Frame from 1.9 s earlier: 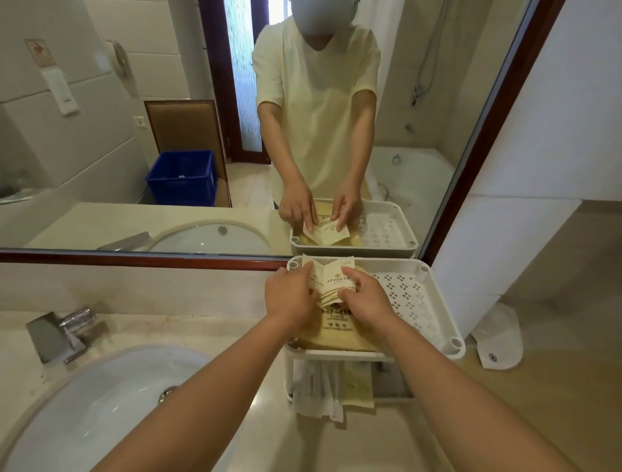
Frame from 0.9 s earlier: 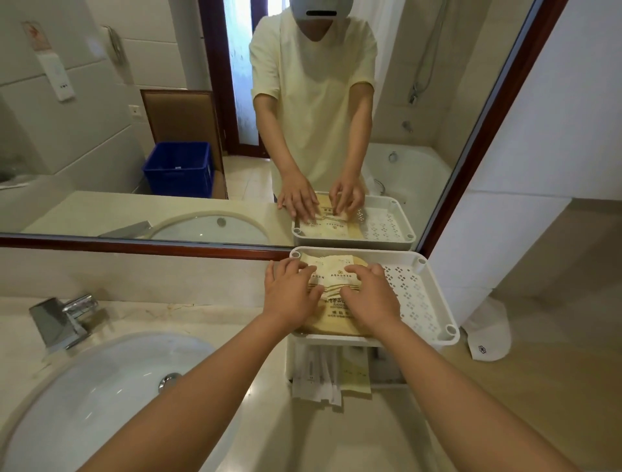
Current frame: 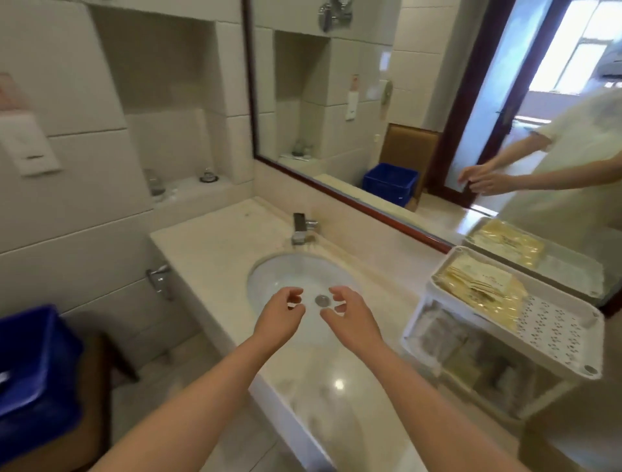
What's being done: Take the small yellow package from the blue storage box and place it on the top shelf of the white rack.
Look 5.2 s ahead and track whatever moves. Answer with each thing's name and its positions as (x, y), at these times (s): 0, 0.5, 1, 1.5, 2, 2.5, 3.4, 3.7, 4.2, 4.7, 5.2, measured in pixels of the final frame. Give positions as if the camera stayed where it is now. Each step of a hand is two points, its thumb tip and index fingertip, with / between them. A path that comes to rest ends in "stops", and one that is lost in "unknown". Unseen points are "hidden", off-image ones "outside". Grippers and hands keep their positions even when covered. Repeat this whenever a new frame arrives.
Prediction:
left hand: (302, 305)/(301, 290) (110, 347)/(115, 337) outside outside outside outside outside outside outside outside outside
right hand: (322, 308)/(328, 287) (143, 344)/(147, 322) outside outside outside outside outside outside outside outside outside

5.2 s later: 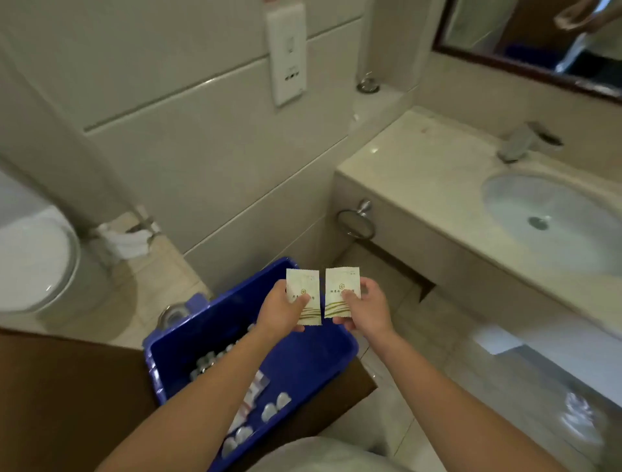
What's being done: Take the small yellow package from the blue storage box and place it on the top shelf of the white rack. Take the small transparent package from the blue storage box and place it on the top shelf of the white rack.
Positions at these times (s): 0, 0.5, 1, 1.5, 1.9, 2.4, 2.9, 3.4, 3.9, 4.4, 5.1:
small yellow packet: (303, 295) (480, 273) outside outside outside outside outside outside outside outside hidden
small yellow packet: (342, 291) (546, 281) outside outside outside outside outside outside outside outside hidden
left hand: (306, 293)/(299, 288) (489, 272)/(476, 261) outside outside outside outside outside outside outside outside (541, 275)/(521, 263)
right hand: (346, 291)/(349, 281) (551, 282)/(556, 271) outside outside outside outside outside outside outside outside (569, 267)/(552, 244)

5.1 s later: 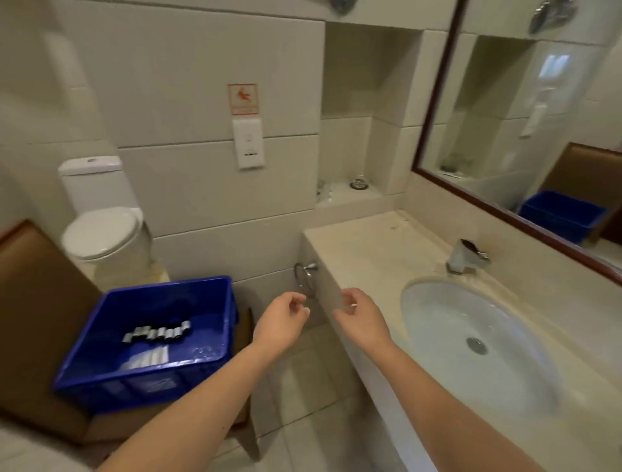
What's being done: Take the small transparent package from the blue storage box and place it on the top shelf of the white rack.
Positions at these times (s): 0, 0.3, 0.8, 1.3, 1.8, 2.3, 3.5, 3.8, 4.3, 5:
small transparent package: (141, 361) (141, 361) (141, 361) (141, 361) (141, 361) (141, 361) (132, 367) (130, 346) (160, 326) (260, 313)
small transparent package: (157, 357) (157, 357) (157, 357) (157, 357) (157, 357) (157, 357) (151, 356) (152, 341) (185, 320) (286, 321)
left hand: (306, 306)/(304, 296) (229, 318)/(227, 308) (140, 326)/(135, 319) (118, 312)/(113, 309) (116, 343)/(112, 341) (131, 360)/(128, 352) (120, 370)/(129, 363) (126, 350)/(129, 344) (156, 323)/(168, 313) (259, 306)/(264, 299)
right hand: (335, 312)/(337, 294) (262, 319)/(263, 298) (181, 312)/(180, 295) (152, 297)/(150, 288) (154, 332)/(159, 325) (155, 350)/(163, 345) (151, 359)/(153, 353) (155, 342)/(158, 336) (191, 321)/(192, 317) (291, 331)/(295, 325)

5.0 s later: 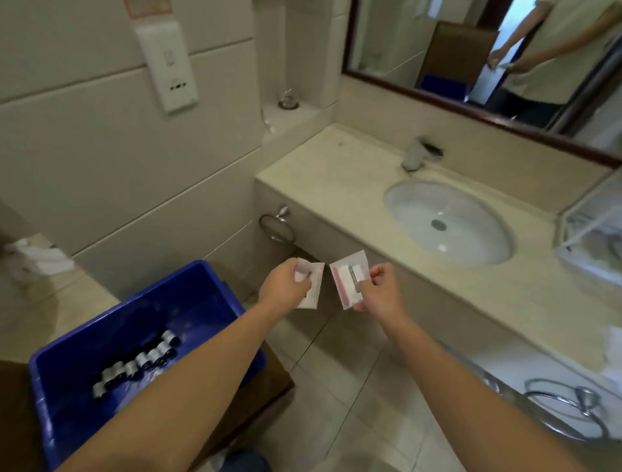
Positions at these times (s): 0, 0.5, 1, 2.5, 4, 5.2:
small transparent package: (309, 284) (472, 260) (591, 247) outside outside hidden
small transparent package: (351, 279) (532, 277) outside outside outside hidden
left hand: (309, 278)/(308, 269) (473, 250)/(462, 235) (594, 234)/(580, 203) outside (569, 174)/(556, 164) (283, 374)/(254, 367)
right hand: (362, 286)/(368, 278) (543, 287)/(556, 278) outside outside (594, 178)/(592, 162) (322, 344)/(299, 318)

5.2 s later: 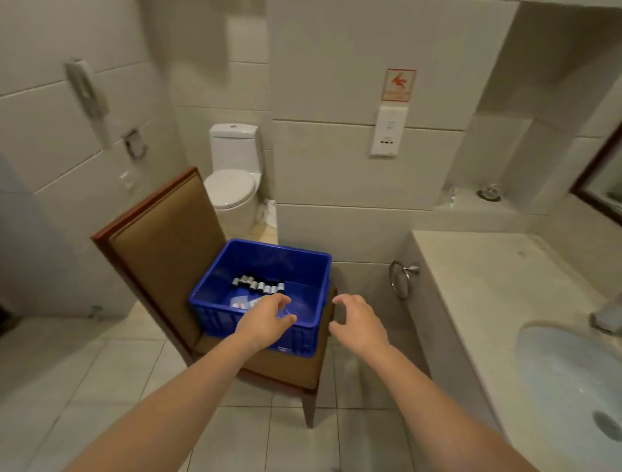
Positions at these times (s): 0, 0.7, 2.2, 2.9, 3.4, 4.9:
small transparent package: (240, 304) (240, 304) (238, 304) (241, 305) (259, 285) (553, 370)
small transparent package: (256, 305) (256, 305) (256, 304) (255, 306) (274, 289) (614, 447)
left hand: (296, 313)/(288, 297) (245, 266)/(238, 260) (243, 309)/(229, 300) (242, 307)/(237, 307) (258, 290)/(257, 290) (551, 386)/(552, 383)
right hand: (329, 320)/(332, 296) (271, 263)/(271, 250) (253, 307)/(267, 303) (256, 311)/(258, 309) (274, 294)/(277, 295) (596, 460)/(595, 464)

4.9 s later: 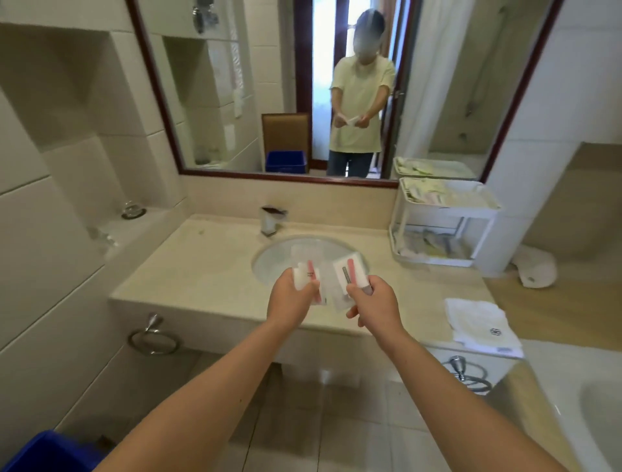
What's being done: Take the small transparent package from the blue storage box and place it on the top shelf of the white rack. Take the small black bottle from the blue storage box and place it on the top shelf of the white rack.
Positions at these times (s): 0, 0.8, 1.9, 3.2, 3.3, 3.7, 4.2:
small transparent package: (307, 275) (399, 193) (424, 190) (424, 185) (424, 185) hidden hidden
small transparent package: (350, 276) (426, 200) (438, 194) (443, 187) (443, 187) hidden hidden
left hand: (312, 282)/(311, 280) (400, 201)/(405, 193) (421, 190)/(414, 185) (340, 208)/(337, 201) (320, 221)/(316, 213) (242, 304)/(224, 295) (123, 468)/(90, 469)
right hand: (352, 288)/(353, 290) (431, 204)/(428, 205) (439, 192)/(444, 189) (357, 207)/(353, 195) (340, 220)/(333, 208) (270, 296)/(255, 279) (166, 420)/(136, 403)

